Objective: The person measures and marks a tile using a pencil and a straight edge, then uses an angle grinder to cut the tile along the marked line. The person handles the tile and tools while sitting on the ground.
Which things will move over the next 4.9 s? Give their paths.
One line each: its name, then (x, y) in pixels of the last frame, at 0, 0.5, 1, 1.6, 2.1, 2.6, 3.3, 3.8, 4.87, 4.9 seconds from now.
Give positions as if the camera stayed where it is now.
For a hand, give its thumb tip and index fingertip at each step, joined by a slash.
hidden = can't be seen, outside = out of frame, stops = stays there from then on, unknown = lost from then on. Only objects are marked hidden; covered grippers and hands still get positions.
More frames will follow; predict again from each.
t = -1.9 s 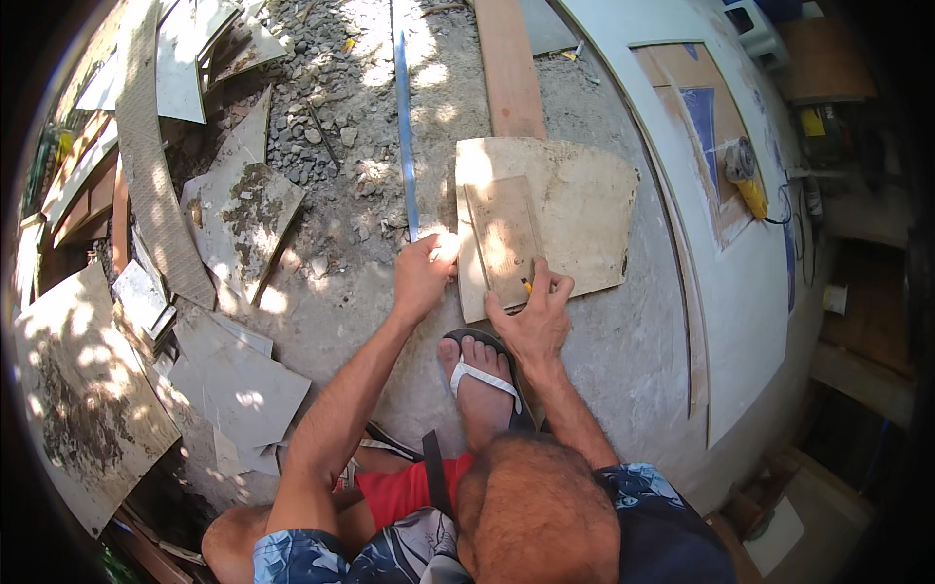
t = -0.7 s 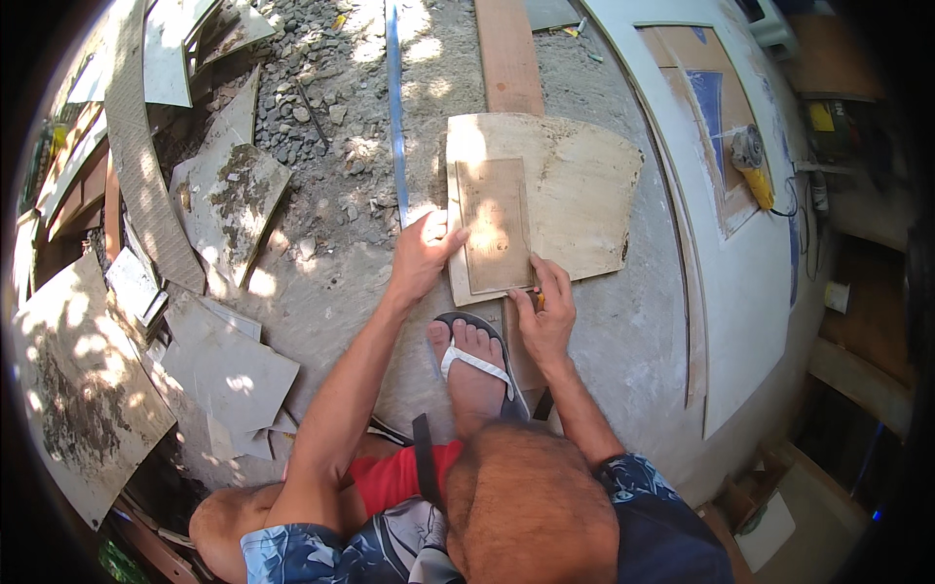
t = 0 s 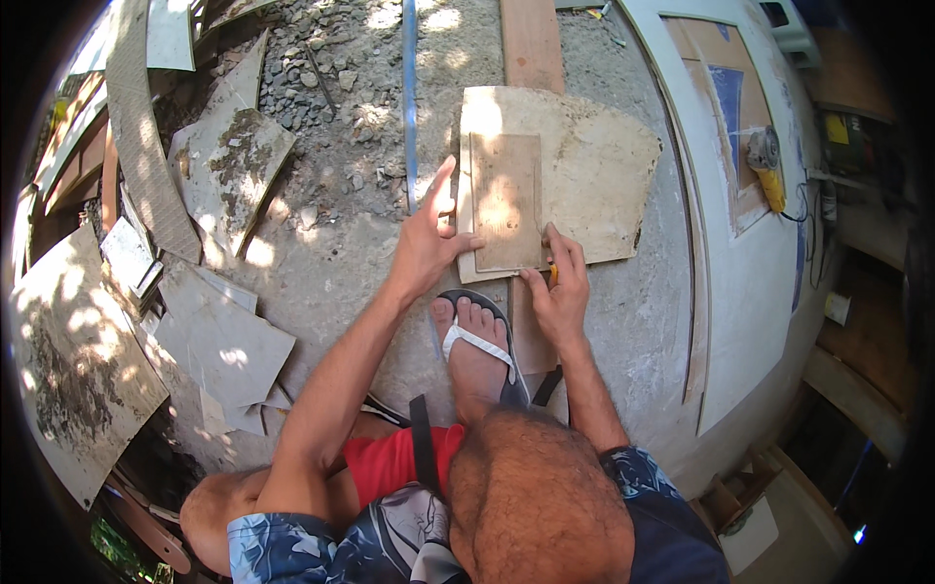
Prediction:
large pale worn board: (555, 178) (555, 178) (558, 182) (564, 129) (550, 107) (554, 113) (555, 105) (558, 159) stops
small brown rectangular board: (505, 203) (506, 206) (499, 205) (498, 125) (492, 94) (496, 101) (507, 113) (509, 174) (503, 181) (503, 181)
yellow pencil: (552, 272) (550, 266) (561, 271) (632, 225) (627, 196) (596, 186) (546, 168) (547, 235) (541, 245) (541, 243)
left hand: (485, 235)/(457, 171) (479, 285)/(464, 192) (459, 285)/(456, 202) (457, 190)/(445, 132) (432, 155)/(439, 107) (436, 158)/(435, 126) (474, 159)/(454, 122) (480, 228)/(467, 181) (471, 252)/(466, 182) (470, 251)/(466, 181)
right hand: (530, 270)/(548, 227) (529, 278)/(545, 227) (544, 275)/(566, 233) (607, 215)/(627, 205) (604, 189)/(626, 176) (573, 181)/(587, 169) (522, 169)/(544, 137) (518, 242)/(546, 198) (525, 250)/(540, 203) (525, 250)/(540, 203)

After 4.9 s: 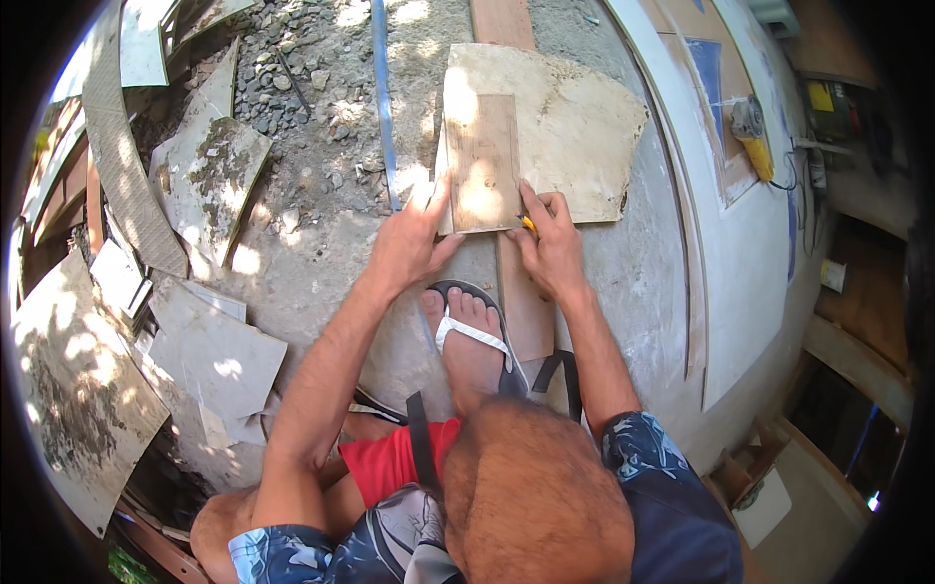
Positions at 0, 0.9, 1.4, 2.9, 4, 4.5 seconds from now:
small brown rectangular board: (484, 164) (486, 155) (488, 154) (479, 160) (479, 147) (526, 177)
yellow pencil: (527, 223) (523, 220) (525, 222) (535, 220) (511, 172) (619, 203)
left hand: (456, 237)/(446, 167) (450, 237)/(442, 164) (452, 236)/(442, 166) (453, 236)/(449, 164) (261, 117)/(258, 65) (240, 48)/(247, 42)
right hand: (512, 232)/(523, 183) (508, 227)/(521, 181) (507, 229)/(521, 183) (523, 228)/(526, 181) (464, 193)/(538, 162) (579, 207)/(627, 229)

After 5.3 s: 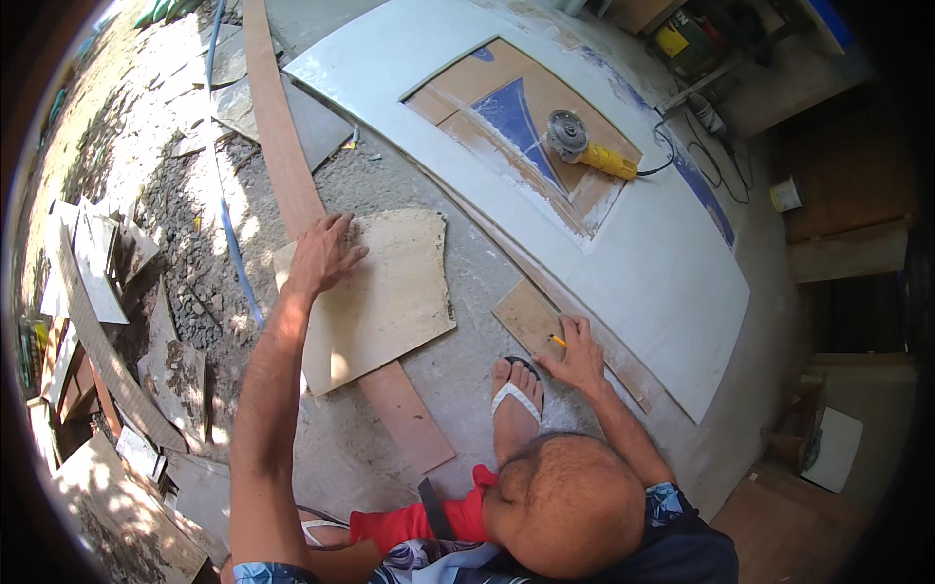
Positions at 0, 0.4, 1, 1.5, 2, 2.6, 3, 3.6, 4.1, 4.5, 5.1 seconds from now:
large pale worn board: (370, 295) (373, 295) (372, 288) (372, 288) (370, 294) (320, 307) (314, 335) (330, 324) (326, 323) (333, 316) (335, 333)
yellow pencil: (558, 342) (546, 283) (558, 279) (550, 299) (578, 339) stops
yellow angle grinder: (590, 150) (590, 150) (590, 150) (590, 150) (590, 150) (590, 150) (590, 150) (590, 150) (590, 150) (585, 150) (549, 147)
left hand: (360, 247)/(346, 222) (385, 220)/(359, 225) (528, 302)/(526, 287) (481, 294)/(478, 314) (315, 238)/(292, 233) (258, 338)/(277, 333) (287, 368)/(309, 353) (295, 371)/(318, 363) (285, 390)/(307, 402) (298, 385)/(307, 410) (307, 405)/(315, 427)
right hand: (539, 354)/(564, 319) (551, 282)/(544, 280) (578, 270)/(570, 267) (555, 292)/(552, 287) (435, 348)/(437, 356) (365, 259)/(345, 239) (320, 291)/(295, 269) (337, 283)/(315, 265) (450, 197)/(444, 182) (615, 172)/(607, 147) (563, 185)/(565, 161)

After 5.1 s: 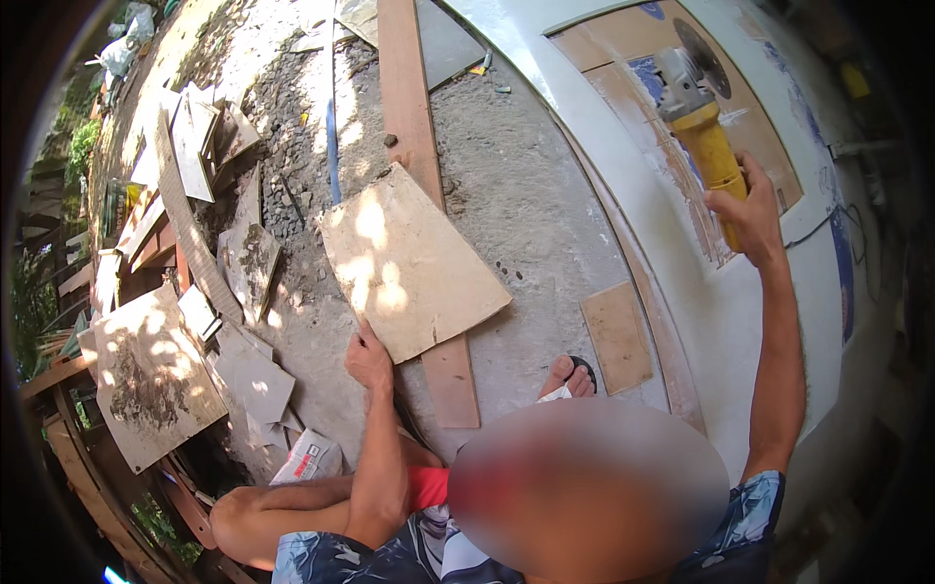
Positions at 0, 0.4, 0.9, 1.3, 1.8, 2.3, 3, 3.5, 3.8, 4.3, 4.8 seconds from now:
large pale worn board: (408, 263) (400, 281) (400, 281) (400, 281) (400, 281) (410, 279) (396, 275) (382, 278) stops
yellow angle grinder: (704, 139) (462, 272) (417, 285) (394, 277) (393, 247) (413, 220) (402, 207) (403, 205) (402, 207) (410, 211) (417, 221)
left hand: (364, 318)/(366, 339) (405, 281)/(438, 269) (376, 282)/(422, 255) (349, 274)/(403, 255) (336, 251)/(365, 247) (376, 254)/(367, 259) (376, 254)/(367, 261) (380, 254)/(368, 263) (380, 253)/(368, 264) (381, 251)/(361, 263) (378, 252)/(353, 267)
right hand: (707, 193)/(717, 164) (462, 344)/(462, 302) (416, 350)/(421, 300) (401, 343)/(428, 279) (413, 306)/(436, 265) (436, 274)/(453, 240) (433, 260)/(445, 228) (429, 258)/(446, 225) (430, 257)/(447, 226) (438, 264)/(456, 233) (447, 273)/(462, 242)

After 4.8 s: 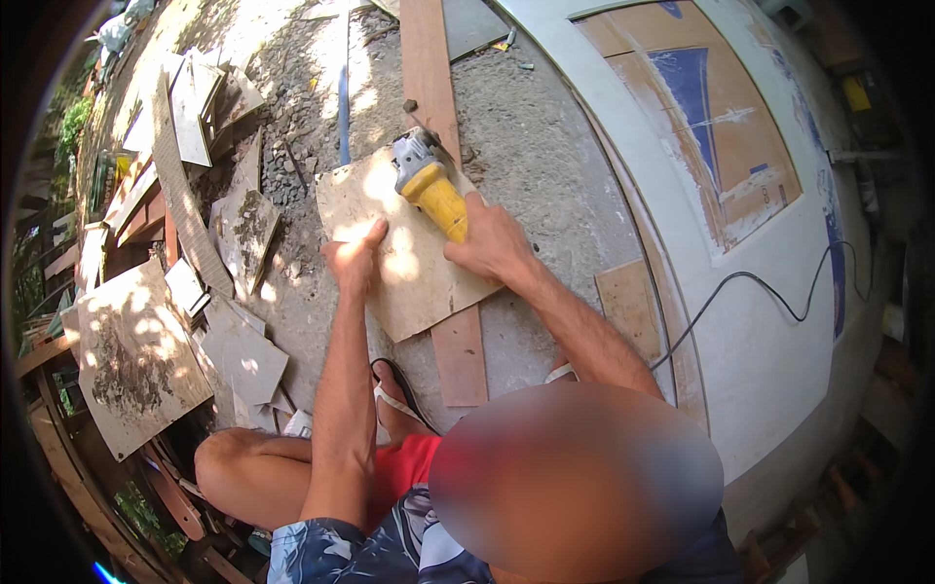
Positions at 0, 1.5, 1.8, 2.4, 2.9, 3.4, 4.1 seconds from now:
large pale worn board: (405, 242) (406, 241) (409, 242) (412, 243) (419, 242) (419, 246) (460, 236)
yellow angle grinder: (431, 188) (460, 225) (466, 231) (483, 252) (499, 269) (510, 285) (580, 297)
left hand: (380, 224)/(352, 241) (380, 222)/(348, 239) (382, 221)/(345, 238) (384, 219)/(349, 237) (381, 219)/(348, 236) (377, 218)/(351, 235) (380, 228)/(326, 236)
right hand: (458, 244)/(473, 214) (484, 279)/(502, 250) (492, 288)/(507, 257) (507, 307)/(523, 276) (521, 328)/(540, 296) (531, 344)/(551, 312) (580, 355)/(604, 326)

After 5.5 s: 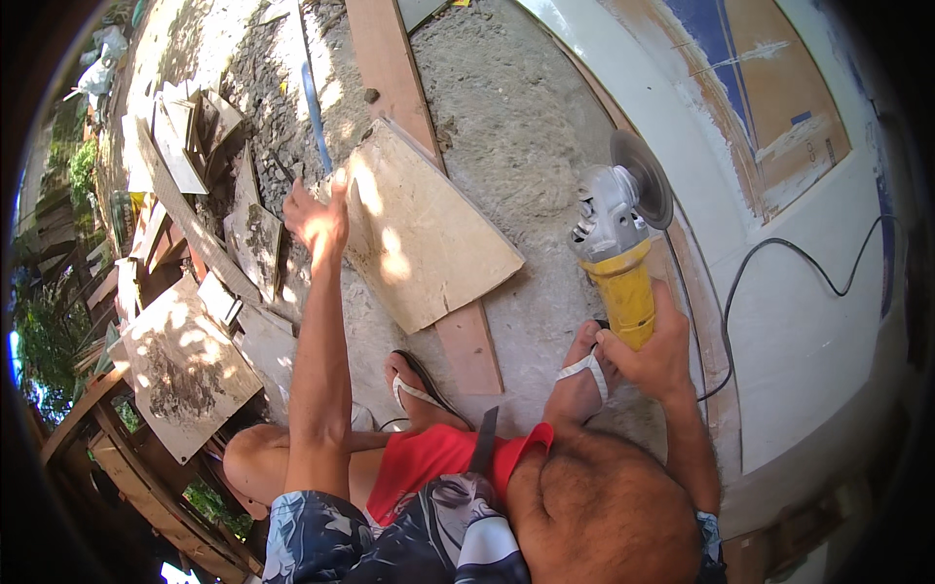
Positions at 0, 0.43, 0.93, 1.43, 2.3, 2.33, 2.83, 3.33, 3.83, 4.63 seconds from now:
large pale worn board: (416, 226) (431, 211) (409, 221) (408, 229) (409, 232) (408, 232) (406, 218) (409, 216) stops
yellow angle grinder: (621, 263) (597, 269) (471, 208) (401, 168) (418, 187) (418, 189) (444, 208) (465, 227) (488, 247) (515, 273)
left hand: (345, 176)/(296, 183) (380, 215)/(357, 236) (373, 219)/(365, 225) (374, 218)/(368, 221) (376, 221)/(371, 228) (376, 222)/(371, 229) (375, 217)/(367, 221) stops
right hand: (605, 330)/(635, 293) (588, 338)/(613, 309) (505, 274)/(523, 234) (442, 225)/(453, 187) (457, 243)/(467, 207) (458, 245)/(469, 209) (481, 265)/(494, 228) (497, 285)/(513, 251) (517, 305)/(533, 269) (540, 332)/(558, 296)

